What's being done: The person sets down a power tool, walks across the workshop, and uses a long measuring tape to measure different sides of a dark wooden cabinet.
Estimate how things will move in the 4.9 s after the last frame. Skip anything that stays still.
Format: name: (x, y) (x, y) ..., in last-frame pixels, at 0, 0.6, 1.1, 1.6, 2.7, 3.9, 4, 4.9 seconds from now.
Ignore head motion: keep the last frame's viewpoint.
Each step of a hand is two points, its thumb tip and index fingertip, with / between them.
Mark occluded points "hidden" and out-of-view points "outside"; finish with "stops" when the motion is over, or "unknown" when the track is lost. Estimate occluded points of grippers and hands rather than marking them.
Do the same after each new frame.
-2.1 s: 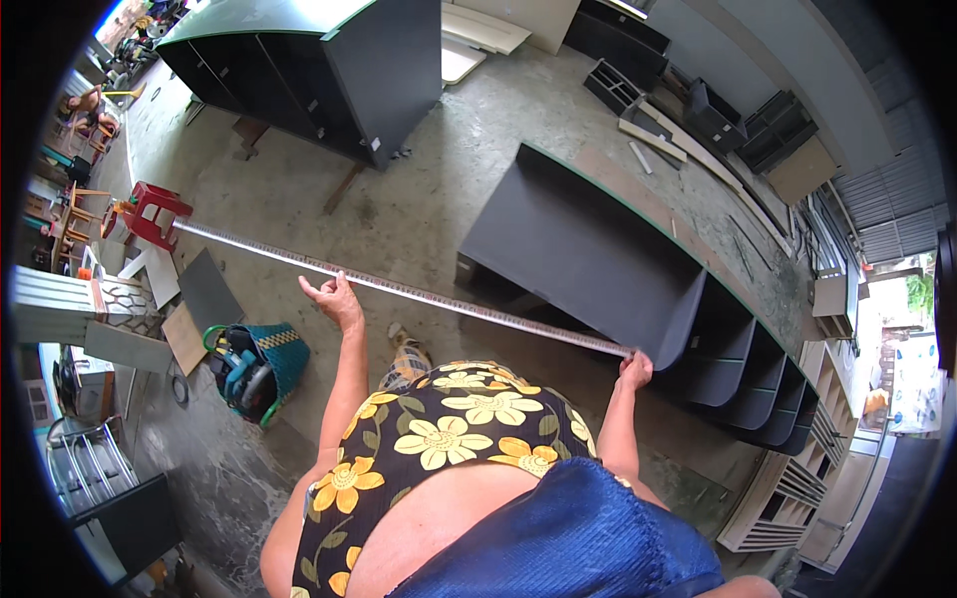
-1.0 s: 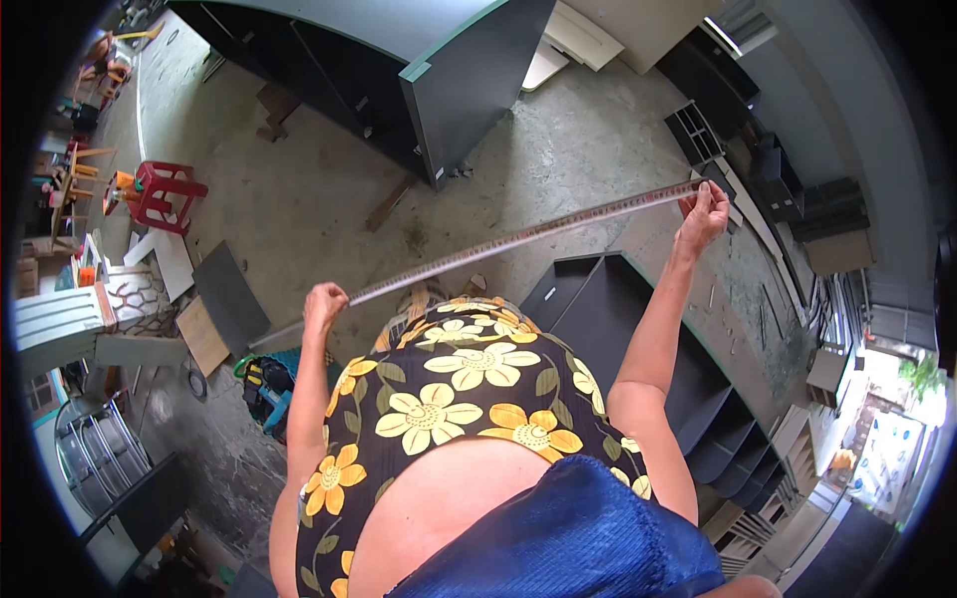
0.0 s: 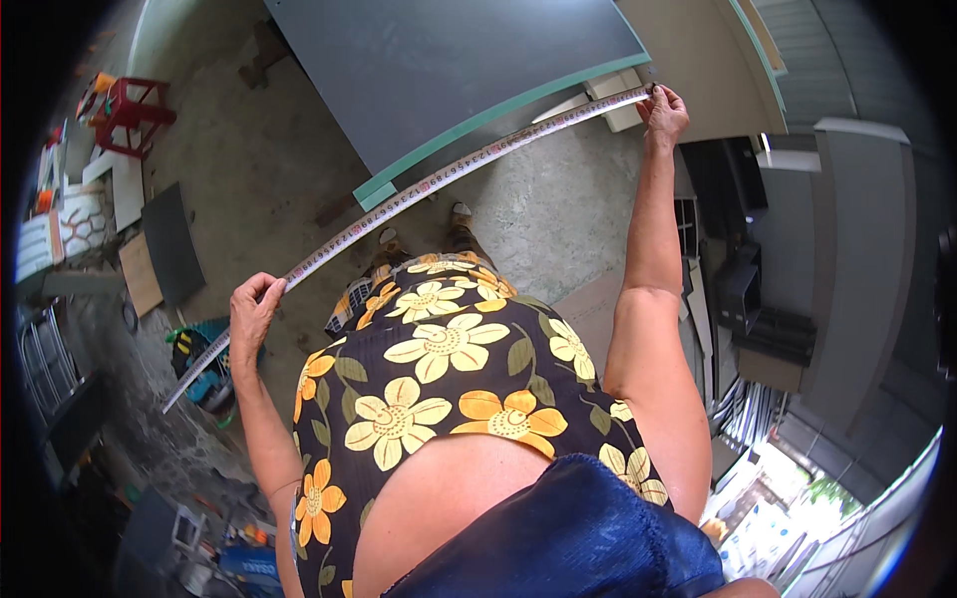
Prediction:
long metal measuring tape: (401, 202) (415, 192) (380, 224) (369, 205) (384, 186) (432, 160) (412, 178) (418, 173)
left hand: (283, 284)/(278, 296) (327, 255)/(315, 272) (332, 253)/(318, 271) (322, 232)/(307, 248) (335, 213)/(331, 220) (325, 201)/(320, 208) (333, 192)/(326, 198) (397, 139)/(384, 137)
right hand: (657, 87)/(658, 87) (643, 54)/(643, 53) (642, 53)/(643, 54) (643, 54)/(646, 56) (640, 55)/(643, 57) (669, 111)/(670, 110) (665, 146)/(665, 146) (644, 328)/(644, 329)

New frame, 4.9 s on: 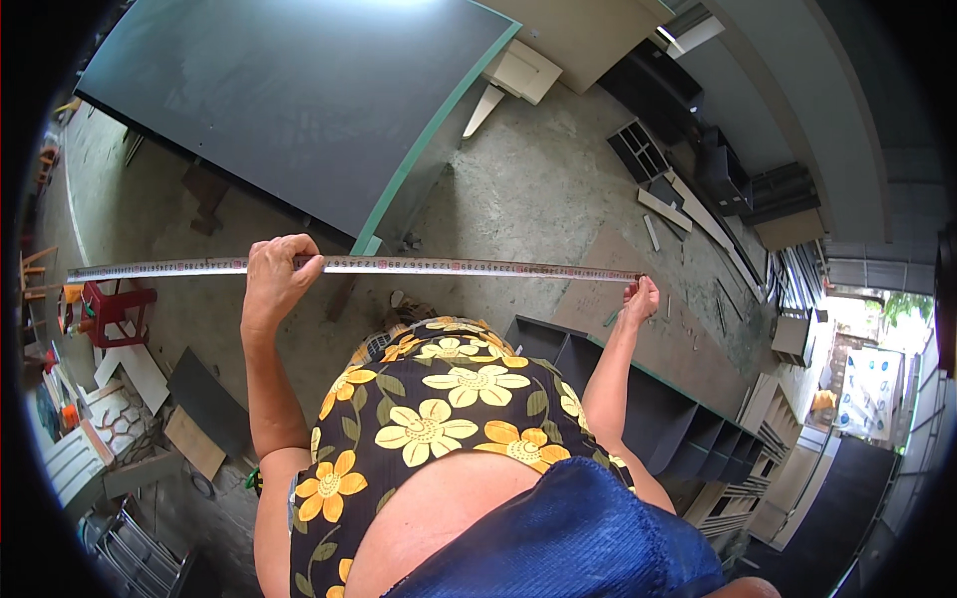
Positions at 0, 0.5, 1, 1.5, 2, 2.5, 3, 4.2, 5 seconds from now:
long metal measuring tape: (359, 265) (369, 270) (353, 253) (345, 260) (374, 232) (405, 91) (507, 25) outside outside
left hand: (316, 259)/(307, 261) (318, 252)/(308, 252) (308, 231)/(303, 228) (308, 232)/(300, 228) (285, 188)/(278, 187) (208, 1)/(201, 10) unknown
right hand: (643, 277)/(644, 278) (637, 332)/(638, 335) (623, 368)/(624, 370) (609, 387)/(610, 390) (621, 338)/(624, 340) (731, 328)/(727, 332) (768, 376)/(764, 378) (797, 401)/(793, 402) (799, 403)/(795, 404)

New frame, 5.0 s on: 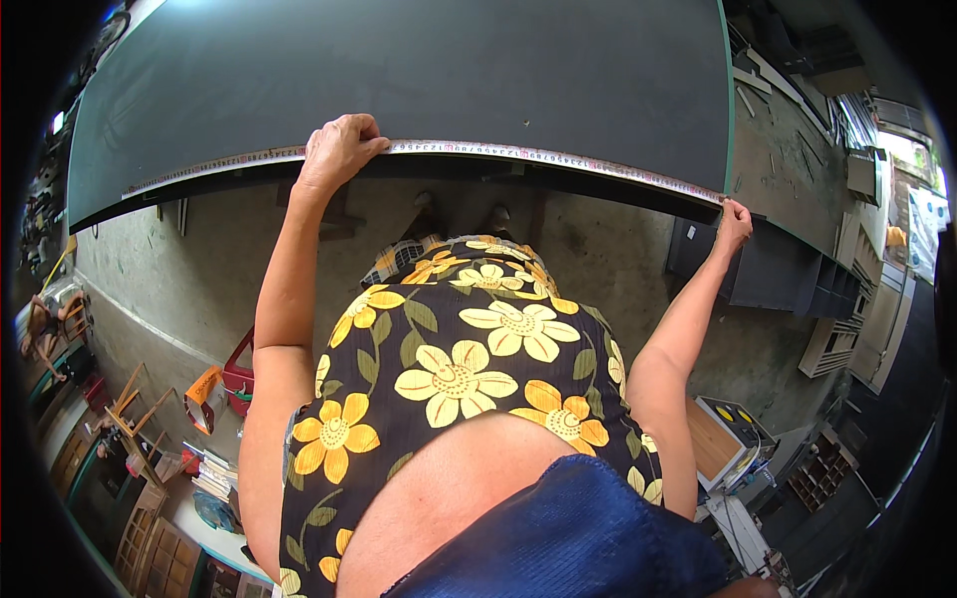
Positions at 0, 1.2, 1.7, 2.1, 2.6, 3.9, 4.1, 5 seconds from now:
long metal measuring tape: (419, 147) (446, 141) (429, 153) (439, 150) (471, 150) (414, 149) (389, 167) (305, 181)
left hand: (383, 142)/(370, 141) (440, 138)/(424, 133) (517, 155)/(506, 147) (518, 150)/(511, 145) (521, 155)/(509, 147) (500, 190)/(496, 185) (443, 182)/(438, 177) (309, 184)/(306, 179)
right hand: (727, 200)/(729, 203) (725, 198)/(726, 201) (724, 199)/(725, 202) (722, 200)/(722, 203) (717, 200)/(718, 203) (667, 280)/(669, 280) (657, 257)/(661, 256) (586, 140)/(595, 139)

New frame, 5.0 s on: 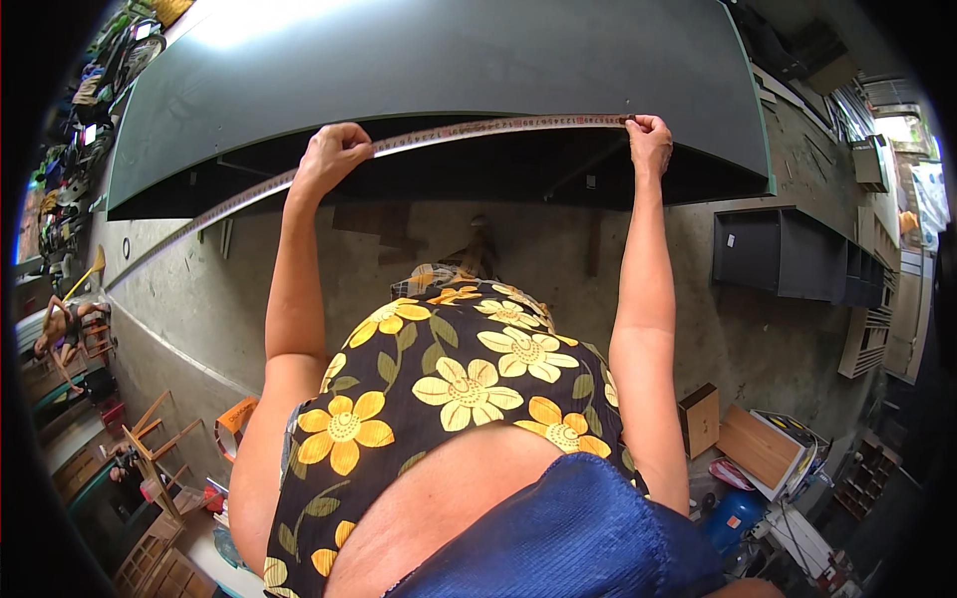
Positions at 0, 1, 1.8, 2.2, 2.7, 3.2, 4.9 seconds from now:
long metal measuring tape: (359, 152) (342, 132) (345, 132) (342, 125) (335, 124) (336, 126) (226, 154)
left hand: (366, 150)/(361, 148) (389, 113)/(383, 112) (393, 114)/(387, 111) (391, 108)/(385, 107) (394, 110)/(387, 107) (384, 110)/(380, 108) (238, 143)/(239, 142)
right hand: (629, 122)/(637, 122) (651, 144)/(662, 144) (657, 144)/(666, 144) (654, 136)/(662, 137) (654, 133)/(663, 133) (661, 137)/(668, 138) (467, 110)/(479, 108)

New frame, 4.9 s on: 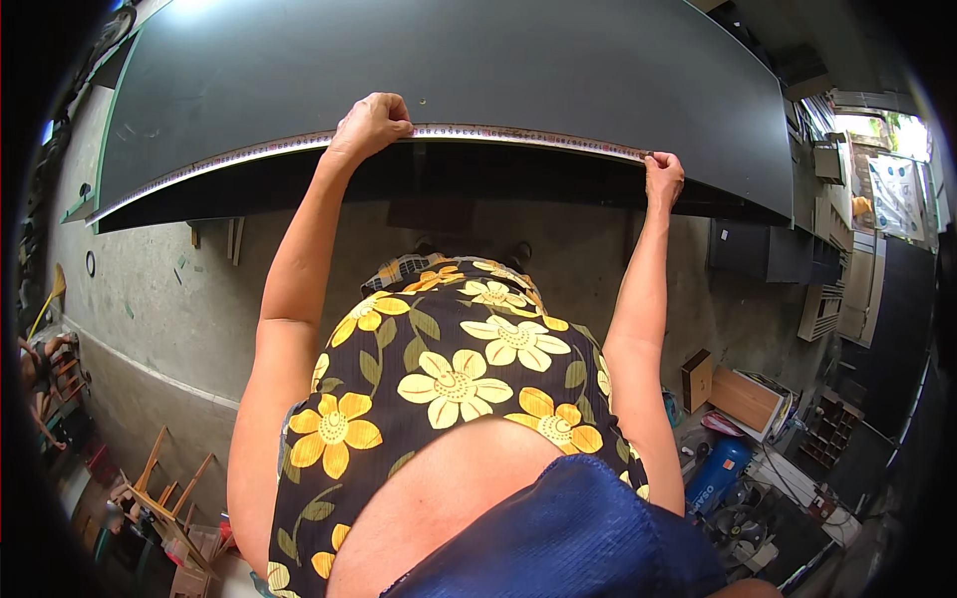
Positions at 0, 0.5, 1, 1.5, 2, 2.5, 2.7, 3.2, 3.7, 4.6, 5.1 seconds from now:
long metal measuring tape: (351, 136) (354, 136) (364, 123) (353, 134) (214, 183) (195, 172) (198, 169) (205, 163) (207, 166) (203, 162) (189, 171)
left hand: (407, 127)/(399, 125) (410, 128)/(401, 124) (412, 119)/(404, 115) (386, 139)/(379, 134) (206, 183)/(204, 184) (208, 163)/(207, 161) (214, 161)/(212, 159) (220, 156)/(219, 153) (222, 158)/(221, 155) (219, 154)/(216, 154) (199, 164)/(199, 161)
right hand: (648, 156)/(655, 156) (650, 157)/(656, 156) (663, 211)/(669, 212) (647, 251)/(655, 251) (497, 129)/(506, 125) (480, 123)/(488, 120) (485, 127)/(494, 123) (485, 129)/(493, 126) (488, 131)/(494, 128) (480, 127)/(490, 124) (471, 124)/(482, 123)

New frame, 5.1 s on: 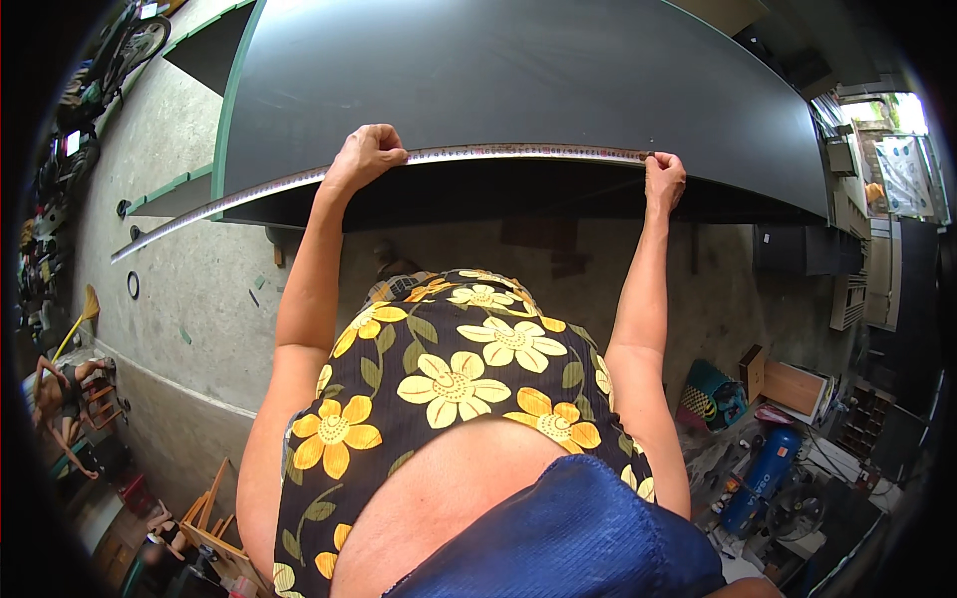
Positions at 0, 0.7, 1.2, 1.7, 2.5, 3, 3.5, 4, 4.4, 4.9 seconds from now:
long metal measuring tape: (366, 163) (237, 200) (242, 198) (242, 196) (235, 197) (231, 189) (218, 225) (143, 250) (131, 220) (136, 203)
left hand: (399, 154)/(390, 153) (229, 200)/(224, 202) (241, 192)/(236, 196) (244, 194)/(236, 195) (249, 190)/(240, 188) (256, 181)/(249, 175) (223, 224)/(218, 222) (140, 249)/(140, 251) (129, 218)/(128, 221) (137, 199)/(138, 199)
right hand: (650, 158)/(654, 157) (485, 145)/(495, 141) (492, 147)/(502, 143) (495, 148)/(506, 145) (498, 143)/(508, 140) (504, 173)/(516, 171) (494, 242)/(506, 239) (300, 169)/(310, 161) (270, 140)/(281, 133) (282, 141)/(293, 135)

